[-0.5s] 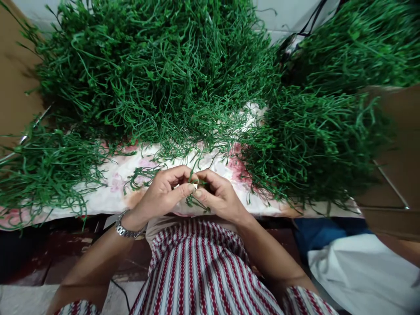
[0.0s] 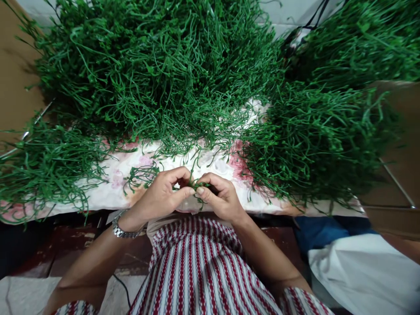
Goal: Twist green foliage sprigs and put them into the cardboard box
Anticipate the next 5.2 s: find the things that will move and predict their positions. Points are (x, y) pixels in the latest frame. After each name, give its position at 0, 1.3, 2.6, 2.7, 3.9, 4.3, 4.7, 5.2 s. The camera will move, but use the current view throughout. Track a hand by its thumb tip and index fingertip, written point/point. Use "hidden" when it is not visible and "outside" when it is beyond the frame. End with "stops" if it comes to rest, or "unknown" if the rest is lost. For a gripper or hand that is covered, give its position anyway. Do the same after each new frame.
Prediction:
thin green sprig: (194, 185) (197, 198) (195, 183) (192, 176) stops
small bunch of green sprig tips: hidden hidden (207, 186) (217, 183) (215, 183) (209, 185) (205, 181) (207, 181)
left hand: (191, 188)/(189, 188) (194, 199)/(183, 206) (200, 179)/(184, 184) (198, 175)/(184, 181) (203, 164)/(188, 171) (206, 164)/(193, 173) (203, 162)/(193, 173) (202, 163)/(191, 175)
right hand: (196, 190)/(197, 190) (199, 200)/(205, 207) (199, 188)/(196, 182) (206, 184)/(204, 179) (210, 178)/(203, 179) (199, 181)/(197, 178) stops

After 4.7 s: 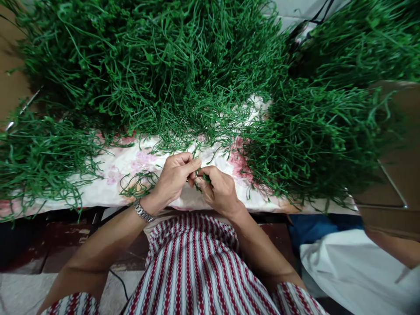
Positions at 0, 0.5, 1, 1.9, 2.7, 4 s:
thin green sprig: (196, 173) (195, 172) (197, 170) (199, 167) (203, 170) (205, 177)
small bunch of green sprig tips: (206, 179) (208, 178) (207, 177) (231, 184) (215, 175) (297, 190)
left hand: (204, 159)/(193, 171) (204, 160)/(191, 172) (200, 161)/(191, 174) (206, 158)/(200, 168) (203, 168)/(202, 174) (194, 191)/(191, 198)
right hand: (197, 178)/(198, 177) (196, 178)/(199, 178) (197, 177)/(199, 180) (216, 181)/(213, 184) (204, 175)/(204, 175) (284, 183)/(277, 185)

